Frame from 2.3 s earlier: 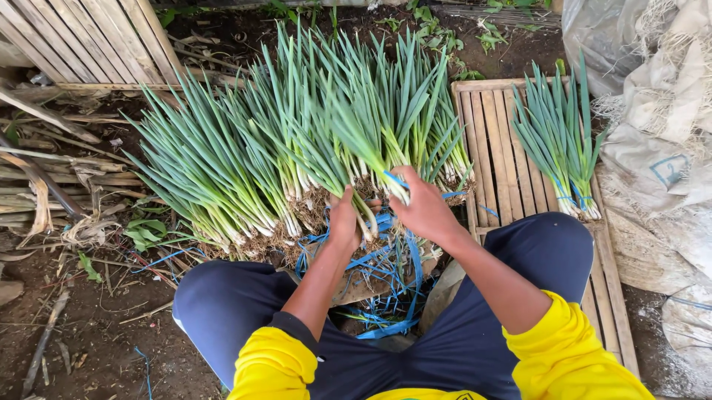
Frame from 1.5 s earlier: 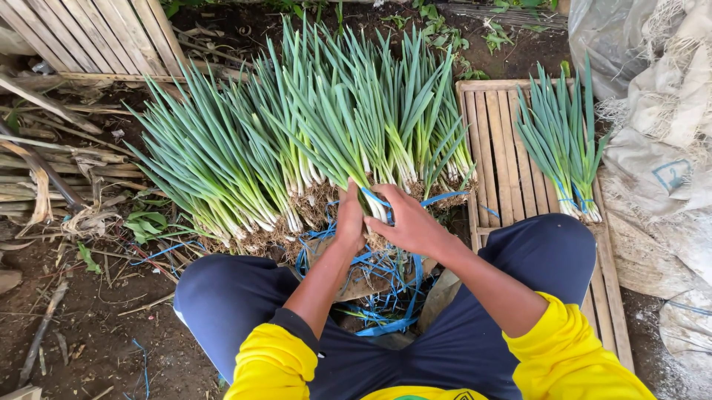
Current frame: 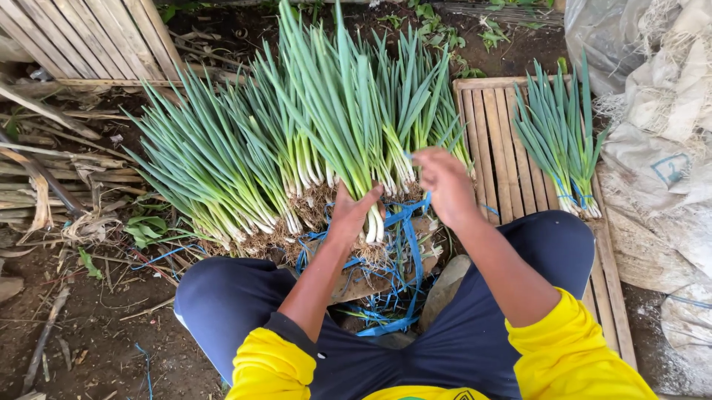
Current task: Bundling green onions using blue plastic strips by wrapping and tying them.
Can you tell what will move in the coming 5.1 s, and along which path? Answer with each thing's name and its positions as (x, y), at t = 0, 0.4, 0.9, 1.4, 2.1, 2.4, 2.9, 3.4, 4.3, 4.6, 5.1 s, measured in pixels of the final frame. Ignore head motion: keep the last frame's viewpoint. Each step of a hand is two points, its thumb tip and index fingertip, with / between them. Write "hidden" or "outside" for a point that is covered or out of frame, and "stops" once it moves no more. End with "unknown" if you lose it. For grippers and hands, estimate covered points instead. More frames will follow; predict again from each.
bunch of green onions: (343, 133) (409, 136) (410, 130) (386, 118) (294, 107) (303, 105) (304, 99) (309, 110) (363, 126) (344, 122) (329, 112)
blue plastic strip: (409, 157) hidden hidden hidden hidden hidden hidden (445, 141) (417, 166) (416, 166) (393, 177)
left hand: (383, 186)/(356, 171) (400, 225)/(407, 200) (412, 232)/(404, 224) (389, 213)/(390, 212) (339, 179)/(346, 183) (342, 175)/(348, 181) (341, 173)/(348, 178) (347, 187)/(350, 183) (400, 218)/(374, 199) (404, 204)/(367, 193) (380, 205)/(374, 195)
right hand: (427, 154)/(415, 152) (375, 201)/(385, 179) (367, 184)/(392, 177) (388, 159)/(395, 159) (393, 225)/(400, 232) (434, 189)/(428, 190) (419, 188)/(430, 189) (434, 143)/(440, 142) (396, 176)/(396, 168) (398, 181)/(392, 168) (390, 193)/(389, 189)

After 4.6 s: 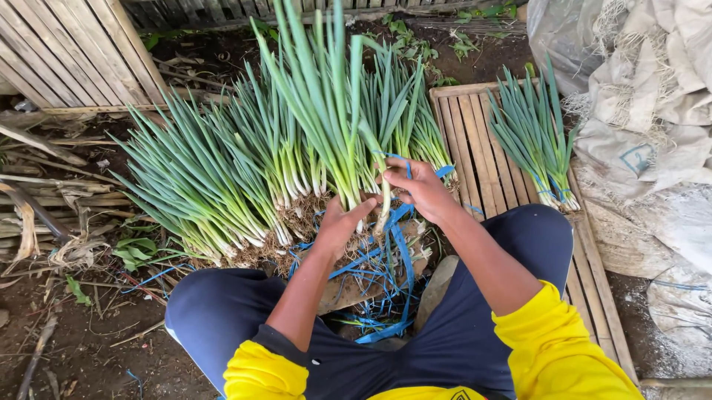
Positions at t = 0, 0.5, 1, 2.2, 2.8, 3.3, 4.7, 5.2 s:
bunch of green onions: (332, 122) (316, 114) (286, 127) (280, 133) (273, 131) (251, 129) (243, 129) (241, 117)
blue plastic strip: (403, 162) (381, 174) (365, 201) (365, 225) (362, 238) (361, 246) (353, 243) (362, 226)
left hand: (392, 196)/(357, 191) (370, 202)/(364, 193) (355, 193)/(347, 189) (354, 193)/(338, 181) (349, 193)/(336, 185) (333, 183)/(323, 182) (343, 176)/(300, 184) (333, 165)/(301, 171)
right hand: (386, 177)/(380, 166) (379, 189)/(378, 185) (362, 203)/(372, 213) (366, 226)/(362, 219) (357, 233)/(363, 234) (359, 245)/(365, 245) (346, 236)/(346, 232) (364, 229)/(377, 235)

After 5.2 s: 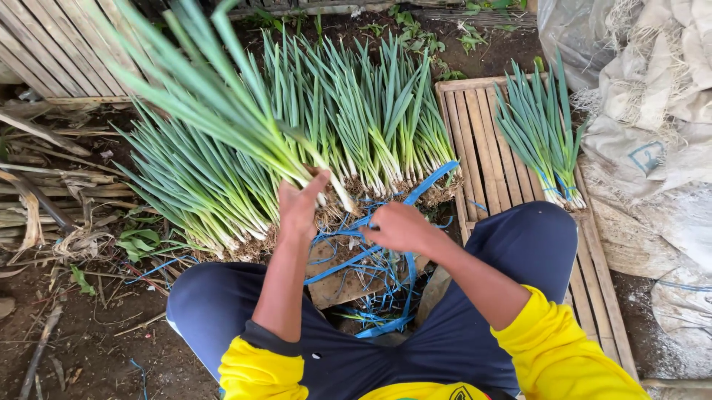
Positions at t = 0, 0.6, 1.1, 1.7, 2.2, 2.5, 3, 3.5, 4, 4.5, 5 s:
bunch of green onions: (243, 113) (348, 119) (351, 126) (380, 141) (390, 138) (411, 147) (384, 134) (358, 144) (364, 139) (362, 134) (357, 134)
blue plastic strip: (365, 224) (389, 176) (422, 152) (398, 168) (423, 163) (440, 140) (422, 150) (392, 182) (394, 184) (390, 186) (396, 176)
left hand: (336, 163)/(303, 169) (387, 213)/(371, 188) (382, 204)/(379, 198) (403, 233)/(391, 201) (402, 243)/(393, 205) (399, 255)/(393, 211) (400, 240)/(390, 209) (394, 205)/(374, 185) (401, 211)/(377, 185) (383, 220)/(368, 190) (371, 190)/(356, 188)
right hand: (367, 227)/(380, 234) (380, 187)/(376, 184) (414, 168)/(412, 145) (387, 178)/(389, 161) (396, 167)/(397, 154) (422, 148)/(422, 145) (417, 163)/(419, 157) (385, 187)/(386, 190) (386, 190)/(383, 200) (375, 197)/(381, 207) (378, 193)/(383, 193)

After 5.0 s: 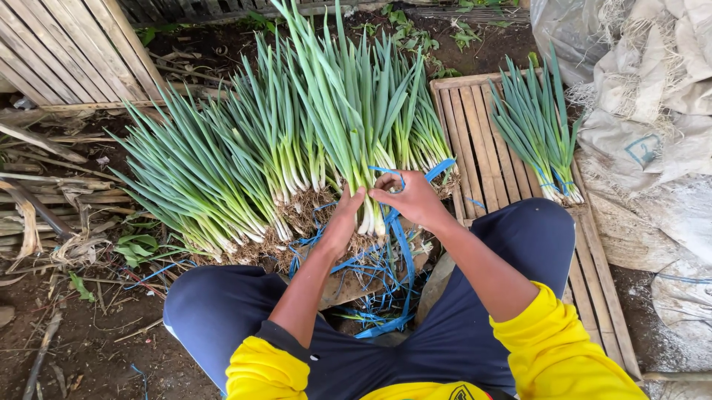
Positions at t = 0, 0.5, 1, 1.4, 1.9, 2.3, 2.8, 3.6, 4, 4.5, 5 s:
bunch of green onions: (349, 131) (351, 133) (347, 143) (352, 150) (354, 143) (353, 140) (359, 137) (382, 128) (385, 127) (381, 132) (331, 122)
blue plastic strip: (389, 172) (391, 172) (405, 157) (434, 148) (389, 175) (386, 181) (388, 181) (395, 172) (395, 169) (391, 171) (383, 180)
left hand: (364, 187)/(351, 185) (369, 204)/(356, 185) (375, 201)/(350, 191) (378, 204)/(354, 197) (372, 204)/(353, 195) (373, 206)/(354, 187) (386, 202)/(356, 188) (389, 224)/(386, 215) (398, 227)/(378, 234) (389, 226)/(380, 234) (365, 197)/(364, 215)
right hand: (372, 189)/(376, 189) (372, 194)/(376, 186) (385, 174)/(387, 167) (412, 161)/(419, 156) (375, 190)/(378, 179) (372, 194)/(374, 192) (376, 201)/(373, 198) (365, 197)/(371, 188) (365, 190)/(383, 200) (350, 186)/(386, 194) (389, 185)/(378, 182)

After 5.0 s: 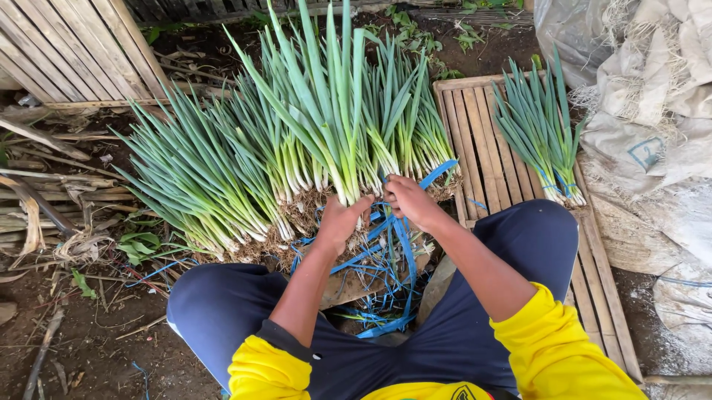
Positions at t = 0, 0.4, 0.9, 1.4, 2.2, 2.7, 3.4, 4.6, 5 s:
bunch of green onions: (334, 122) (367, 120) (389, 125) (392, 128) (382, 127) (383, 128) (373, 128) (360, 137) (355, 145)
blue plastic strip: (385, 181) (373, 174) (357, 164) (348, 189) (363, 190) (346, 189) (343, 197) (382, 212) (352, 196)
left hand: (367, 197)/(366, 215) (379, 211)/(371, 227) (375, 213)/(359, 193) (383, 226)/(367, 184) (386, 226)/(382, 200) (387, 229)/(382, 205) (386, 214)/(379, 224) (365, 193)/(370, 219) (341, 194)/(351, 205)
right hand: (391, 186)/(379, 183) (376, 195)/(367, 195) (375, 189)/(368, 188) (374, 201)/(371, 192) (380, 192)/(379, 186) (380, 196)/(375, 183) (378, 204)/(381, 200) (384, 206)/(375, 207) (370, 212)/(362, 201)

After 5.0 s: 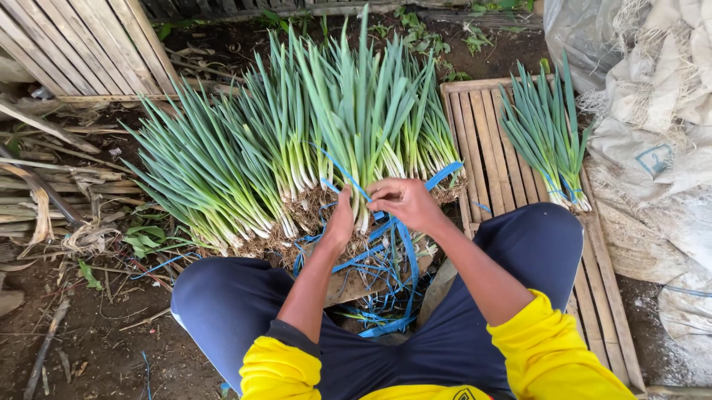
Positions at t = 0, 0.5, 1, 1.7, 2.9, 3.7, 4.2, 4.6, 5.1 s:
bunch of green onions: (360, 136) (358, 152) (360, 153) (364, 153) (365, 150) stops
blue plastic strip: (356, 187) (352, 206) (351, 205) (359, 204) (352, 191) (358, 205) (362, 206) (355, 197) (361, 195)
left hand: (345, 185)/(355, 196) (350, 204)/(358, 216) (347, 200)/(352, 218) (356, 206)/(360, 201) (360, 209)/(362, 207) (366, 207)/(363, 208) (363, 202)/(363, 195) (365, 214)/(370, 199) (366, 213)/(367, 206)
right hand: (374, 204)/(366, 192) (360, 210)/(358, 207) (361, 210)/(358, 208) (367, 204)/(366, 203) (371, 205)/(369, 201) (371, 209)/(368, 204) (371, 210)/(368, 206) (373, 210)/(371, 208) (375, 206)/(376, 204)

